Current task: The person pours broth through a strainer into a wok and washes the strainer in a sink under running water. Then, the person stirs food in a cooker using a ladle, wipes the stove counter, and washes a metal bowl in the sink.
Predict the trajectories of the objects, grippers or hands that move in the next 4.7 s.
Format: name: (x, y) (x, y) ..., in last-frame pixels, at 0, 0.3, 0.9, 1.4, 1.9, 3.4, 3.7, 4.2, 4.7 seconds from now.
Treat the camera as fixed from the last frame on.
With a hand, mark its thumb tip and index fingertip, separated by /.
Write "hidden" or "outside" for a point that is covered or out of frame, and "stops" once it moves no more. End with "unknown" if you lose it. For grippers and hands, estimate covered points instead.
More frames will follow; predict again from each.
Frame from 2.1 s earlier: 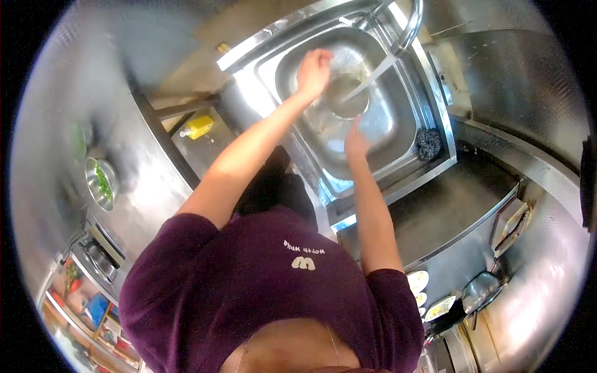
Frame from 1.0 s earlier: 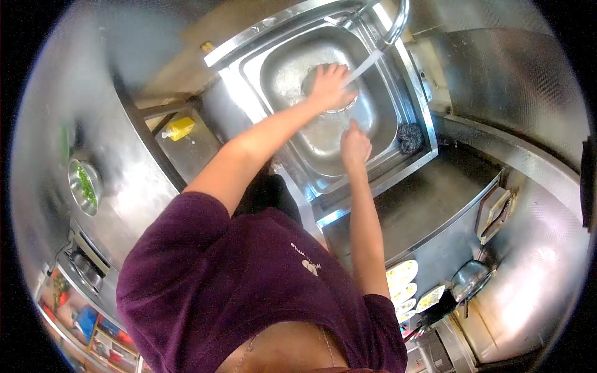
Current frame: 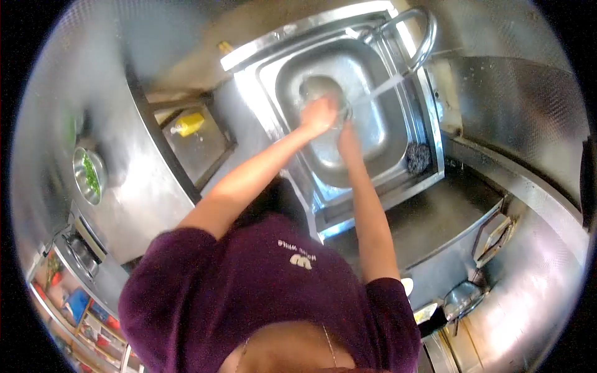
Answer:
round metal mesh strainer: (323, 99) (343, 102) (359, 108) (350, 119) (344, 102) (327, 99) (333, 88) (342, 113) (351, 118)
left hand: (334, 104)/(332, 104) (357, 88)/(360, 87) (356, 105)/(359, 95) (364, 99)/(360, 96) (352, 127)/(363, 108) (363, 93)/(362, 98) (382, 80)/(379, 83) (360, 94)/(366, 89) (369, 70)/(364, 65)
right hand: (341, 133)/(345, 124) (339, 139)/(333, 132) (350, 150)/(344, 142) (350, 161)/(346, 153) (351, 147)/(356, 137) (334, 140)/(339, 136) (345, 95)/(339, 98) (345, 154)/(336, 149) (349, 162)/(340, 155)

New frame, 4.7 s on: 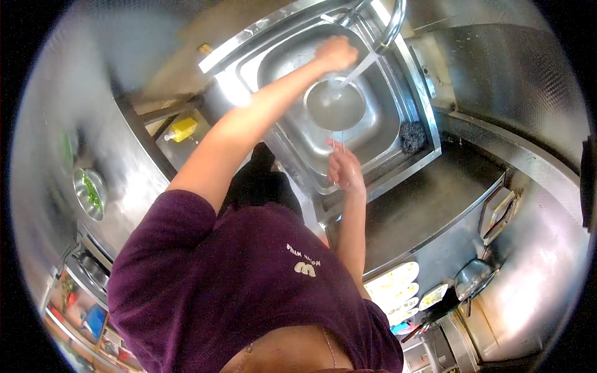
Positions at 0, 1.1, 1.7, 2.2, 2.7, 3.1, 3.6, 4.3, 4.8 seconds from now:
round metal mesh strainer: (335, 104) (426, 94) (480, 102) (409, 93) (418, 107) (370, 160) (319, 360) (202, 347) outside
left hand: (349, 53)/(344, 49) (325, 96)/(326, 89) (319, 78)/(319, 75) (336, 59)/(336, 59) (360, 87)/(364, 91) (293, 115)/(295, 105) (301, 176)/(295, 169) (300, 294)/(300, 291) (263, 324)/(263, 321)
right hand: (338, 148)/(329, 142) (403, 148)/(422, 133) (427, 146)/(437, 146) (389, 150)/(382, 141) (383, 177)/(372, 163) (345, 227)/(340, 213) (284, 361)/(288, 356) (202, 338)/(200, 335) outside

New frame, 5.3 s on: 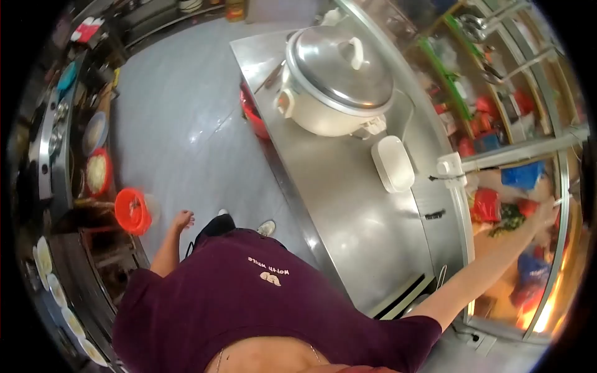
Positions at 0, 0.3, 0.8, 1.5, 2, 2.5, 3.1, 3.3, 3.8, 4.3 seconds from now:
metal ladle with wooden handle: (280, 67) (280, 67) (285, 51) (283, 17) (399, 139) (393, 185) (384, 71) (373, 65) (373, 94) (345, 87)
steel cooker lid with white handle: (343, 67) (343, 67) (343, 67) (343, 67) (343, 67) (353, 45) (185, 55) (153, 104) (149, 136) (155, 129)
left hand: (191, 212)/(192, 217) (199, 175)/(198, 182) (274, 70)/(269, 68) (275, 29)/(277, 28) (352, 65)/(363, 65) (356, 25)/(370, 27) (171, 46)/(172, 40) (145, 94)/(143, 91) (140, 127)/(136, 127) (147, 123)/(143, 120)
right hand: (555, 198)/(557, 199) (526, 200)/(522, 202) (311, 146)/(311, 148) (287, 100)/(286, 102) (351, 153)/(355, 155) (359, 204)/(358, 205) (395, 94)/(399, 84) (384, 77)/(383, 67) (380, 95)/(384, 99) (358, 86)/(359, 92)

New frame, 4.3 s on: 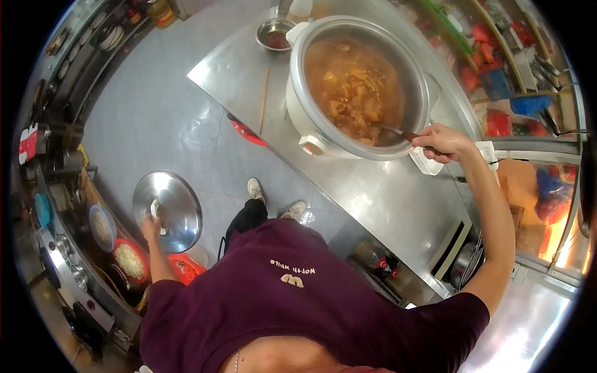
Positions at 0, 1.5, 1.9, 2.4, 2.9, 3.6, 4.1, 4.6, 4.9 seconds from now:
metal ladle with wooden handle: (394, 131) (382, 127) (373, 69) (392, 71) (417, 128) (373, 118) (404, 82) (385, 97) (421, 141)
steel cooker lid with white handle: (167, 212) (174, 224) (175, 222) (179, 238) (182, 227) (179, 226) (185, 242) (181, 231) (190, 236)
left hand: (158, 219)/(152, 217) (166, 231)/(160, 232) (167, 230)/(161, 231) (172, 244)/(166, 244) (175, 237)/(170, 237) (172, 236)/(166, 236) (177, 249)/(174, 250) (174, 242)/(170, 242) (183, 243)/(178, 244)
right hand: (417, 141)/(419, 148) (411, 146)/(406, 138) (425, 102)/(406, 81) (410, 90)/(406, 79) (441, 153)/(438, 140) (397, 141)/(394, 126) (418, 110)/(422, 99) (415, 138)/(416, 116) (426, 178)/(436, 167)

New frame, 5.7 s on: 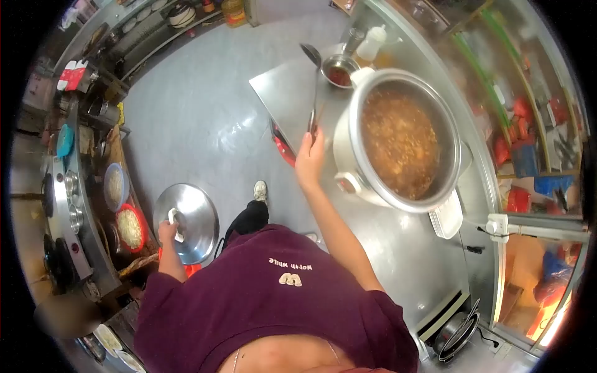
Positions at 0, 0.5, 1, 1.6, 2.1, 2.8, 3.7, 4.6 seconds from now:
metal ladle with wooden handle: (315, 93) (329, 94) (328, 105) (328, 118) (328, 118) (328, 118) hidden hidden
steel cooker lid with white handle: (187, 223) (157, 159) (333, 64) (411, 140) (406, 140) (413, 137) hidden hidden
left hand: (175, 225)/(171, 224) (147, 152)/(143, 154) (327, 39)/(333, 25) (443, 140)/(449, 132) (438, 137)/(444, 128) (206, 135)/(205, 135) (145, 171)/(148, 173) (135, 222)/(138, 223)
right hand: (309, 135)/(319, 125) (308, 130)/(323, 123) (311, 202)/(323, 191) (333, 247)/(343, 241) (338, 234)/(343, 228) (296, 194)/(296, 191) (200, 108)/(202, 106) (113, 129)/(114, 129)

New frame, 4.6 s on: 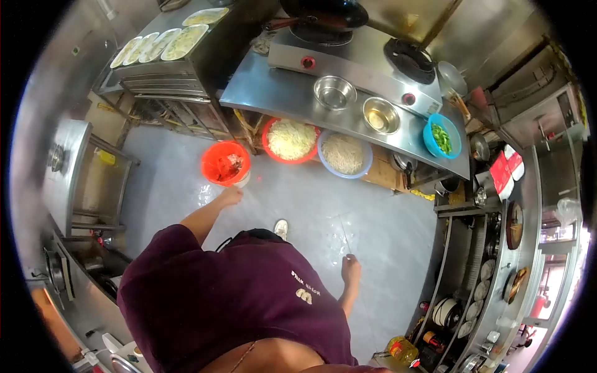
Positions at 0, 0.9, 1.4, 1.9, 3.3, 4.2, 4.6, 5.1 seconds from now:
long metal wok spatula: hidden hidden hidden hidden (335, 50) (325, 50) (341, 13) (360, 11)
left hand: (239, 199)/(238, 200) (288, 90)/(287, 92) (258, 48)/(260, 52) (254, 25)/(258, 29) (230, 73)/(232, 77) (256, 22)/(262, 29) (258, 59)/(263, 61) (270, 57)/(274, 61)
right hand: (347, 259)/(350, 256) (387, 171)/(387, 171) (367, 125)/(367, 127) (383, 94)/(382, 95) outside (320, 17)/(314, 19) (331, 4)/(330, 2) outside

